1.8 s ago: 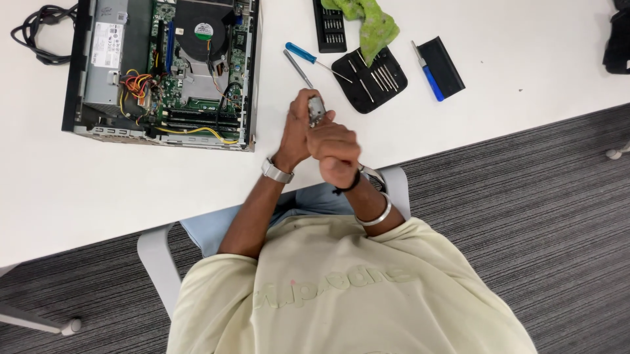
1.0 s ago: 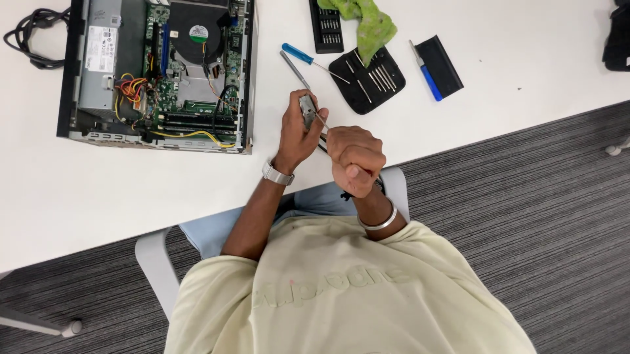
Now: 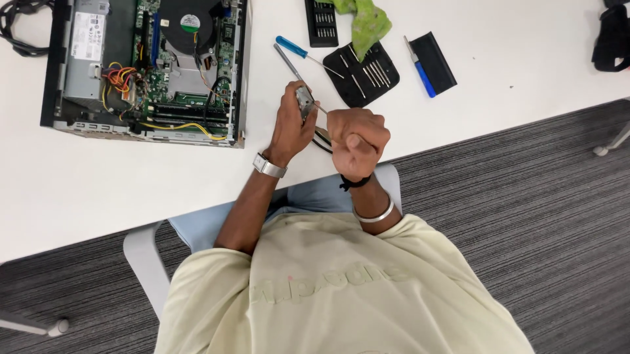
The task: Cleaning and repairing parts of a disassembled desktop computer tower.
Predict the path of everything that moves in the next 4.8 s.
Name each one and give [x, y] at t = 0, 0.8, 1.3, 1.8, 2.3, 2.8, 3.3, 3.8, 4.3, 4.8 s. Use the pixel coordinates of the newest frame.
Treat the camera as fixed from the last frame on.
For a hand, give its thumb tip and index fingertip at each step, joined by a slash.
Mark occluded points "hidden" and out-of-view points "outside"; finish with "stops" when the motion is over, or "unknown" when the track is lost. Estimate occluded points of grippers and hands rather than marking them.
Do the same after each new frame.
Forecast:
metal front I/O panel with cables: [304, 101] [323, 116] [307, 107] [302, 117] [307, 117] [313, 118] [322, 124] [323, 114] [327, 117] [316, 109]
red-handled screwdriver: [325, 112] [323, 101] [372, 112] [362, 127] [374, 140] [368, 128] [381, 139] [356, 130] [364, 110] [347, 119]
left hand: [317, 107]/[306, 86] [323, 128]/[327, 104] [307, 112]/[310, 89] [309, 122]/[307, 106] [314, 125]/[311, 106] [323, 126]/[320, 106] [334, 131]/[327, 115] [333, 121]/[325, 107] [335, 122]/[327, 106] [325, 116]/[319, 100]
right hand: [351, 141]/[351, 150] [346, 138]/[346, 140] [429, 107]/[381, 103] [342, 126]/[352, 121] [365, 144]/[366, 131] [378, 138]/[374, 127] [395, 149]/[364, 131] [384, 152]/[360, 130] [388, 112]/[363, 105] [368, 134]/[349, 116]

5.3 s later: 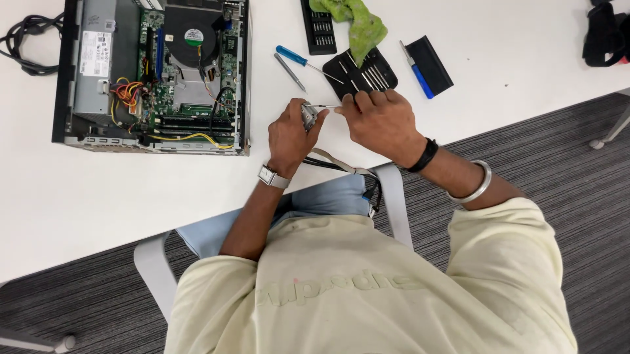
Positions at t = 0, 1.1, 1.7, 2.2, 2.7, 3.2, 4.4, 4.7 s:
metal front I/O panel with cables: [309, 116] [317, 118] [286, 109] [286, 106] [286, 104] [282, 103] [288, 92] [285, 95]
red-handled screwdriver: [337, 107] [366, 63] [313, 119] [307, 117] [302, 115] hidden hidden hidden
left hand: [326, 112]/[304, 105] [322, 123]/[314, 110] [275, 101]/[299, 81] [275, 98]/[287, 88] [284, 92]/[280, 90] [274, 88]/[274, 91] [291, 123]/[280, 99] [282, 115]/[275, 100]
right hand: [342, 110]/[349, 100] [332, 98]/[337, 101] [279, 125]/[284, 86] [288, 107]/[290, 83] [289, 139]/[302, 133] [297, 126]/[302, 125] [296, 119]/[308, 118] [291, 115]/[306, 119]

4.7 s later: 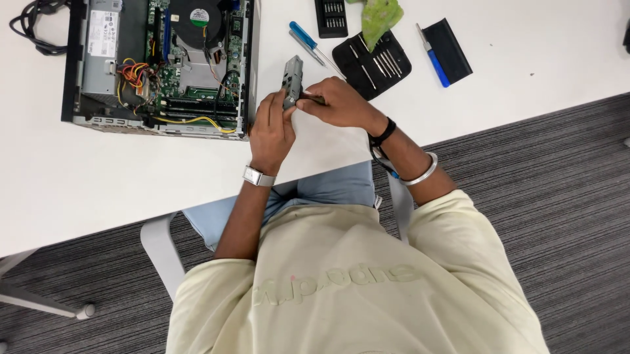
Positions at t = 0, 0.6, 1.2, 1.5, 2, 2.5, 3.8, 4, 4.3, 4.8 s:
metal front I/O panel with cables: [292, 83] [291, 85] [291, 95] [291, 99] [292, 101] [314, 82] [313, 71] [307, 68] [288, 78] [288, 71]
red-handled screwdriver: hidden hidden hidden [334, 102] [336, 107] hidden [338, 70] [328, 75] [314, 67] hidden
open desktop computer tower: [163, 56] [163, 56] [163, 56] [163, 56] [163, 56] [163, 56] [141, 18] [141, 13] [130, 6] [130, 6]
left hand: [289, 104]/[282, 88] [273, 103]/[275, 84] [282, 109]/[270, 86] [286, 103]/[290, 105] [289, 108]/[290, 103] [299, 110]/[299, 114] [248, 92]/[211, 65] [238, 98]/[207, 56] [261, 88]/[232, 49] [279, 78]/[274, 68]
right hand: [299, 105]/[314, 109] [291, 102]/[314, 113] [299, 101]/[294, 83] [300, 109]/[295, 94] [295, 107]/[301, 97] [302, 107]/[309, 63] [322, 51]/[317, 54] [306, 54]/[290, 50] [281, 77]/[279, 55] [285, 69]/[284, 53]

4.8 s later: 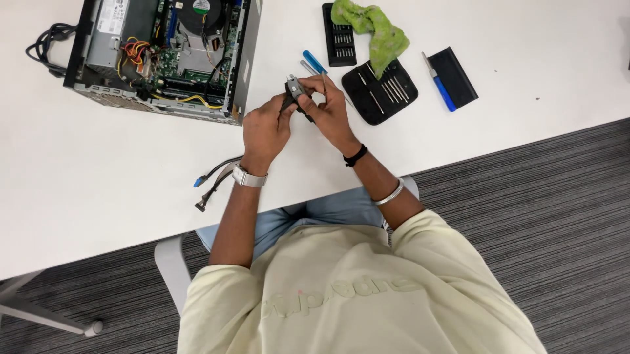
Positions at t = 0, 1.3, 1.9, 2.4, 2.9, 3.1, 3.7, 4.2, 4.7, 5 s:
metal front I/O panel with cables: [300, 97] [303, 116] [302, 117] [297, 124] [289, 121] [287, 124] [281, 125] [294, 136] [300, 142] [301, 143]
left hand: [292, 103]/[288, 95] [283, 114]/[285, 94] [292, 113]/[284, 93] [293, 131]/[277, 112] [284, 127]/[266, 112] [284, 130]/[264, 116] [280, 131]/[259, 123] [276, 149]/[267, 140] [278, 156]/[272, 150] [279, 155]/[274, 150]
right hand: [298, 96]/[297, 82] [292, 109]/[290, 92] [292, 111]/[294, 94] [288, 133]/[288, 108] [288, 133]/[293, 113] [286, 136]/[291, 116] [283, 133]/[287, 117] [281, 149]/[280, 135] [295, 149]/[291, 142] [292, 150]/[290, 141]

